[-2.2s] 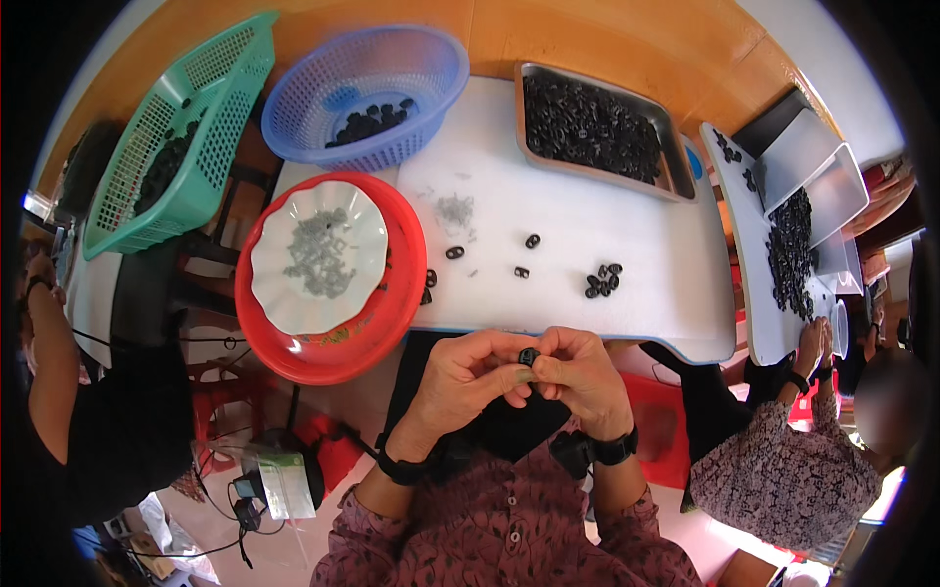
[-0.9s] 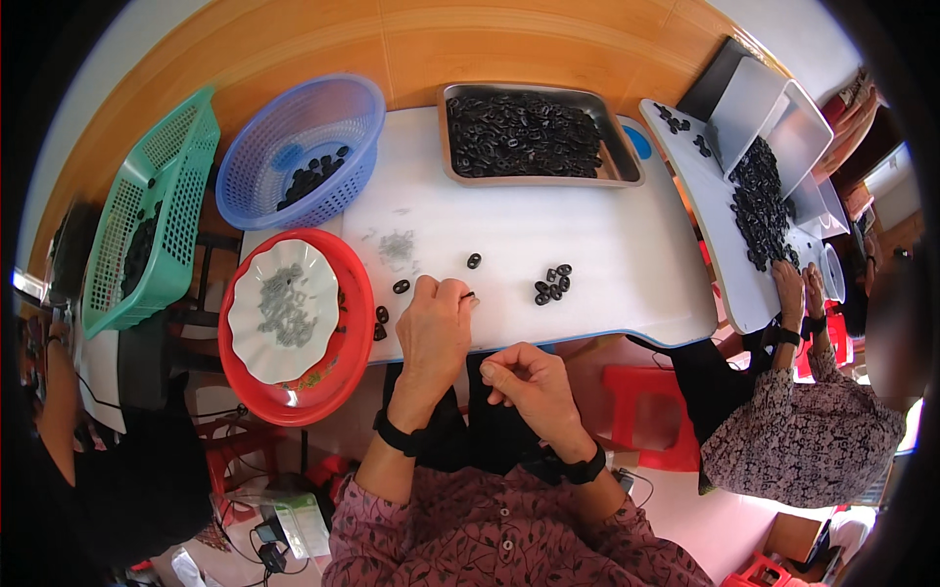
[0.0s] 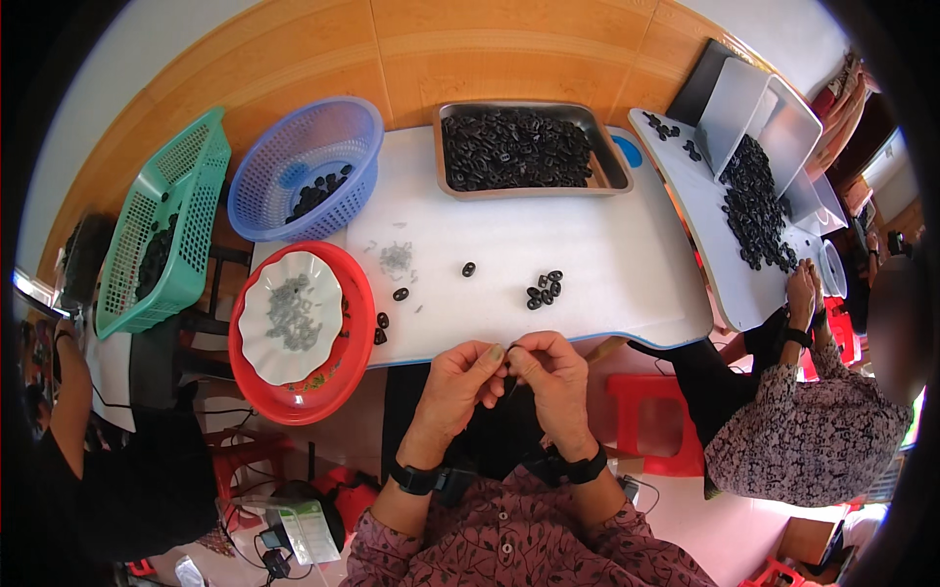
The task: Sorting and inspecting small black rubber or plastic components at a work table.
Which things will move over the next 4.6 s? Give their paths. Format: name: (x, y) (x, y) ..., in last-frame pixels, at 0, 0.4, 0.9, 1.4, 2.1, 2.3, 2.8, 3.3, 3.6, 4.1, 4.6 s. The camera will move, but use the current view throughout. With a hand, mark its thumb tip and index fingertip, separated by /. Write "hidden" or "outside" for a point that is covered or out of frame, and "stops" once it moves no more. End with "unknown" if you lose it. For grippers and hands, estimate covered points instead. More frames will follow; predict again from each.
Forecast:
small black plastic insert: (507, 354) (515, 338) (524, 319) (533, 302) (515, 319) (510, 320) (508, 326) (504, 327) (494, 325) (480, 342) (475, 348)
left hand: (496, 350)/(506, 359) (497, 341)/(508, 334) (472, 346)/(478, 342) (442, 335)/(437, 330) (422, 305)/(416, 295) (426, 293)/(416, 288) (419, 297)/(412, 287) (421, 297)/(416, 293) (466, 325)/(469, 323) (474, 347)/(483, 346) (479, 359)/(480, 352)
right hand: (513, 356)/(514, 349) (547, 303)/(554, 296) (537, 296)/(538, 292) (536, 308)/(536, 296) (522, 321)/(518, 313) (519, 321)/(514, 314) (517, 325)/(513, 321) (514, 327)/(510, 320) (506, 328)/(502, 319) (490, 344)/(486, 331) (485, 349)/(483, 344)

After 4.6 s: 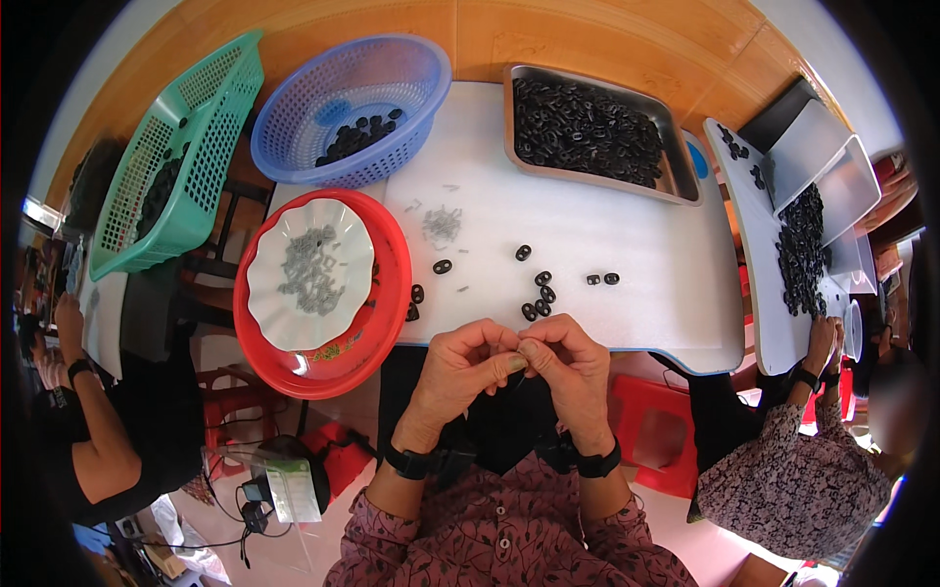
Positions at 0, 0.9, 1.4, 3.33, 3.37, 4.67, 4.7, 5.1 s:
small black plastic insert: (520, 345) (492, 344) (476, 335) (506, 359) stops
left hand: (519, 356)/(520, 347) (488, 336)/(498, 344) (457, 325)/(466, 329) (487, 359)/(494, 357) (487, 359)/(494, 357) (487, 359)/(491, 364) (488, 359)/(491, 365) (483, 355)/(493, 356)
right hand: (528, 345)/(527, 339) (497, 341)/(508, 337) (484, 332)/(493, 328) (516, 363)/(515, 353) (515, 364)/(514, 353) (506, 373)/(508, 360) (506, 373)/(507, 360) (509, 366)/(508, 353)

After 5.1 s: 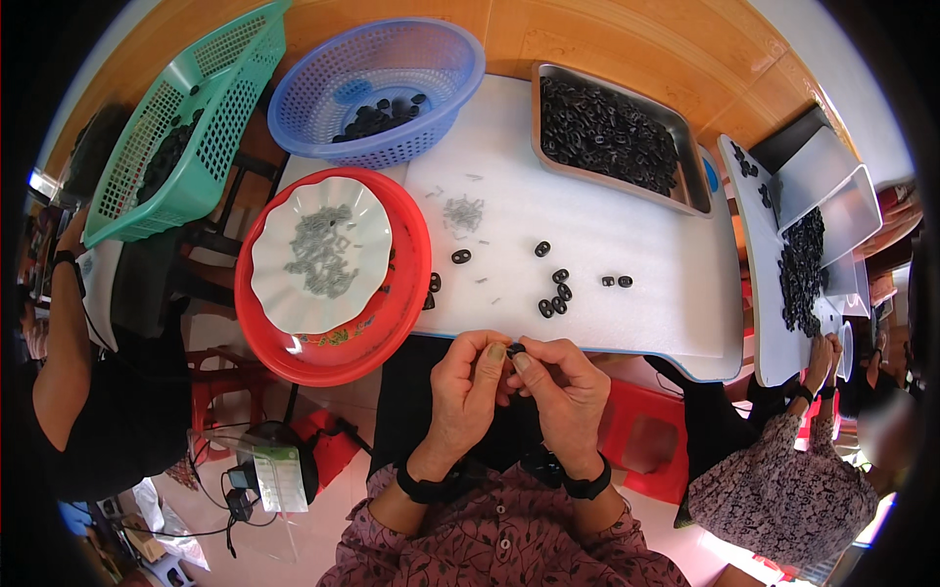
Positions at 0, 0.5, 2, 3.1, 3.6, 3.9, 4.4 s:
black oval two-hole shell: (542, 249) (542, 249) (545, 248) (534, 322) (535, 351) (538, 354) (531, 372)
small black plastic insert: (515, 349) (515, 351) (571, 334) (571, 330) (559, 342) (562, 345) (561, 366)
left hand: (498, 347)/(506, 348) (504, 348)/(502, 352) (533, 258)/(537, 243) (532, 334)/(535, 309) (532, 357)/(536, 333) (534, 365)/(537, 340) (535, 385)/(534, 354)
right hand: (523, 360)/(522, 347) (522, 362)/(523, 351) (573, 341)/(573, 329) (577, 338)/(577, 322) (565, 350)/(566, 334) (566, 356)/(569, 339) (568, 376)/(570, 358)

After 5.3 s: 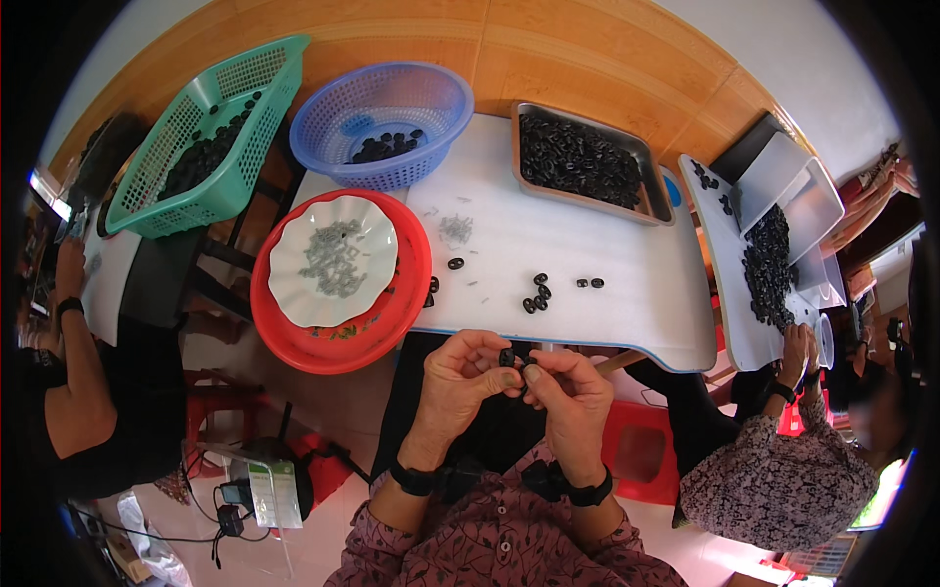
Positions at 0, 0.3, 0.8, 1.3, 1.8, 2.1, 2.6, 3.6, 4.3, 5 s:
black oval two-hole shell: (507, 357) (505, 359) (507, 360) (508, 362) (511, 365) (511, 367) (512, 369) (516, 393) (519, 373) (519, 360)
left hand: (512, 372)/(503, 343) (512, 373)/(504, 346) (510, 374)/(503, 347) (511, 376)/(505, 348) (514, 379)/(510, 353) (515, 379)/(512, 353) (515, 381)/(512, 355) (522, 407)/(519, 385) (520, 390)/(521, 355) (522, 377)/(527, 342)
right hand: (535, 371)/(534, 356) (533, 371)/(532, 356) (530, 370)/(529, 358) (529, 370)/(527, 358) (528, 370)/(529, 359) (530, 371)/(528, 361) (528, 370)/(522, 367) (525, 390)/(531, 391) (540, 367)/(530, 371) (540, 357)/(532, 367)

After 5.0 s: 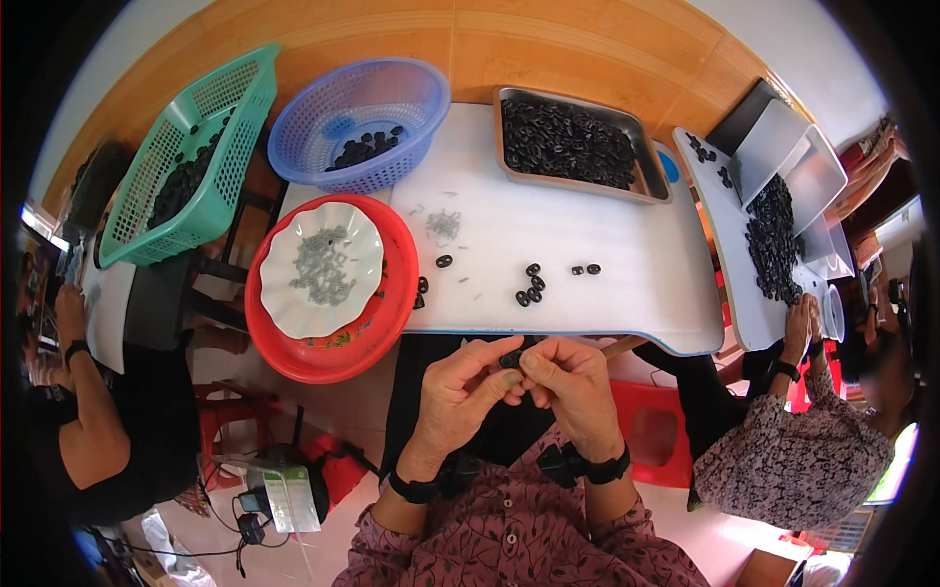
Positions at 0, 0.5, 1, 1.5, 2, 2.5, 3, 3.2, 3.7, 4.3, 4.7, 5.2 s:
black oval two-hole shell: (511, 360) (513, 333) (367, 147) hidden hidden hidden hidden hidden hidden hidden hidden hidden
bunch of black oval parts: hidden hidden hidden hidden hidden hidden hidden hidden (626, 155) (591, 167) (577, 183) (572, 222)
left hand: (516, 376)/(518, 340) (517, 349)/(526, 320) (374, 151)/(374, 143) (478, 181)/(481, 181) (513, 156)/(497, 186) (511, 169)/(500, 180) stops
right hand: (532, 355)/(526, 366) (535, 340)/(529, 351) (532, 353)/(530, 360) (536, 342)/(532, 351) (563, 324)/(557, 334) (587, 291)/(581, 303) (613, 244)/(610, 245) (620, 212)/(626, 194) (618, 154)/(639, 147) (574, 157)/(587, 154) (565, 167)/(579, 167) (567, 184)/(575, 176)

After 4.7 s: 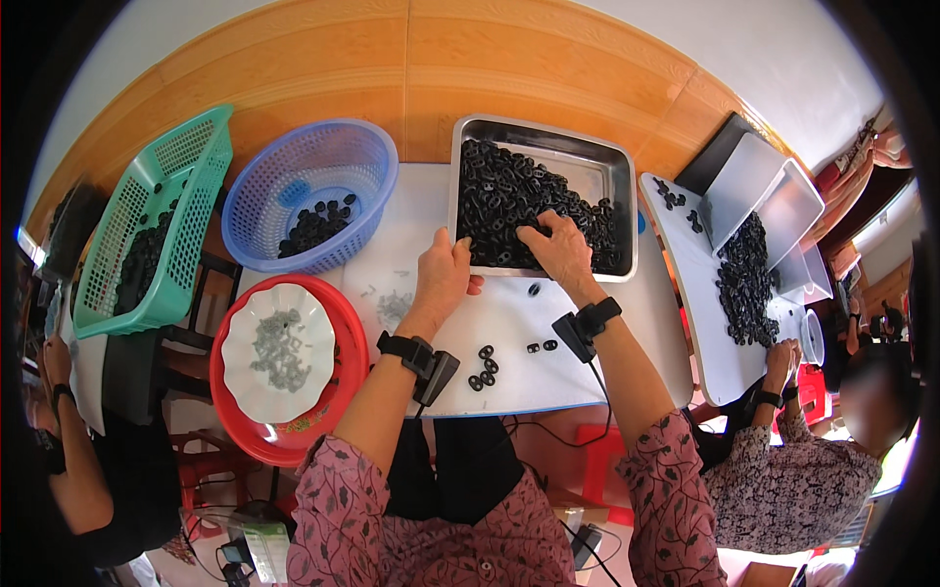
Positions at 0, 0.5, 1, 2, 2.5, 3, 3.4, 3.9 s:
bunch of black oval parts: (538, 245) (532, 288) (525, 301) (522, 300) (518, 297) (513, 301) (513, 306) (521, 306)
right hand: (524, 230)/(540, 227) (526, 250)/(535, 238) (522, 271)/(535, 266) (502, 221)/(524, 210) (509, 239)/(520, 227) (513, 253)/(522, 239) (518, 271)/(523, 260) (506, 216)/(517, 197)

